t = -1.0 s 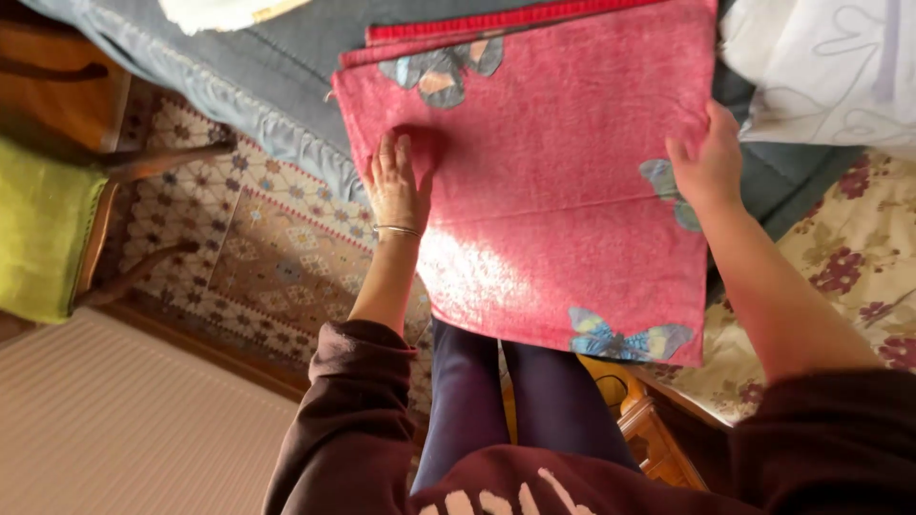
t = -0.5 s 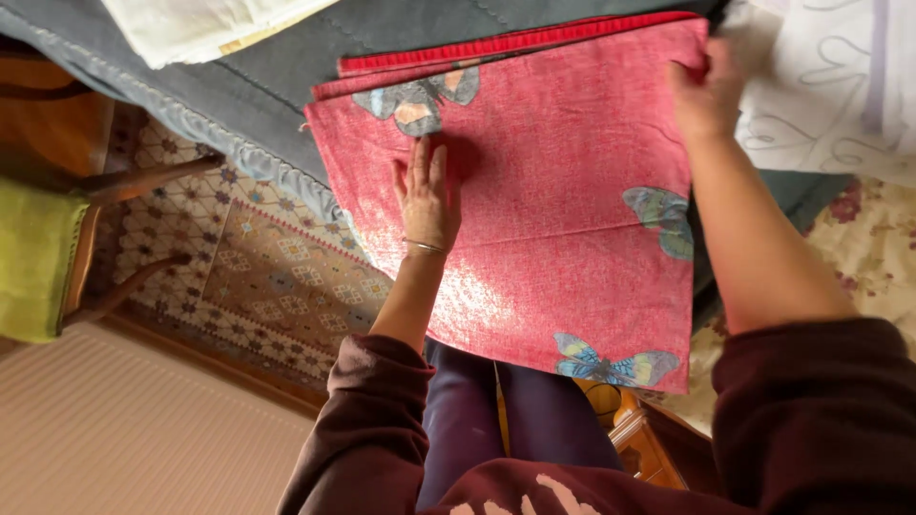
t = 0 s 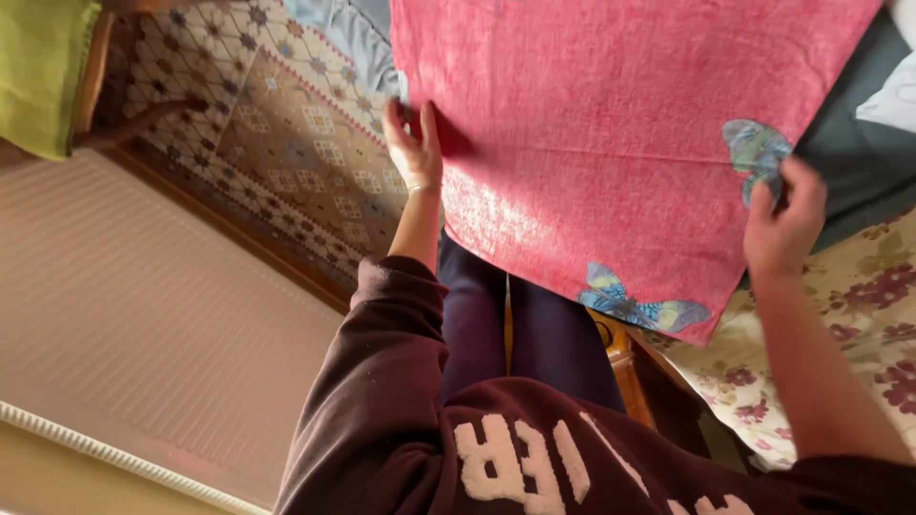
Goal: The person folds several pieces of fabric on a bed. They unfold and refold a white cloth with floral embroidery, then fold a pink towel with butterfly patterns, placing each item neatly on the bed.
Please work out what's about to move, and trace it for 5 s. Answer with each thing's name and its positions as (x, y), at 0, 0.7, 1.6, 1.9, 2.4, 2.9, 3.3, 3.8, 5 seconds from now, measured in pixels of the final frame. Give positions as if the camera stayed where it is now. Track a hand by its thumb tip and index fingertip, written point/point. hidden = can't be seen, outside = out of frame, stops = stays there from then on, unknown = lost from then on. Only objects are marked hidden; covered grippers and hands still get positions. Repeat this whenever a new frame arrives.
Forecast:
pink towel with butterfly patterns: (594, 129) (587, 129) (591, 111) (582, 151) (538, 327) (530, 156) (623, 76) (652, 65) (745, 85)
left hand: (429, 105)/(394, 93) (540, 192)/(516, 166) (667, 126)/(657, 119) (476, 232)/(495, 230) (241, 428)/(285, 386) outside (392, 163)/(360, 141) (706, 130)/(717, 117) outside
right hand: (768, 183)/(785, 158) (733, 208)/(785, 189) (696, 217)/(697, 207) (706, 155)/(770, 150) (663, 267)/(657, 264) outside (700, 310)/(715, 299) outside outside

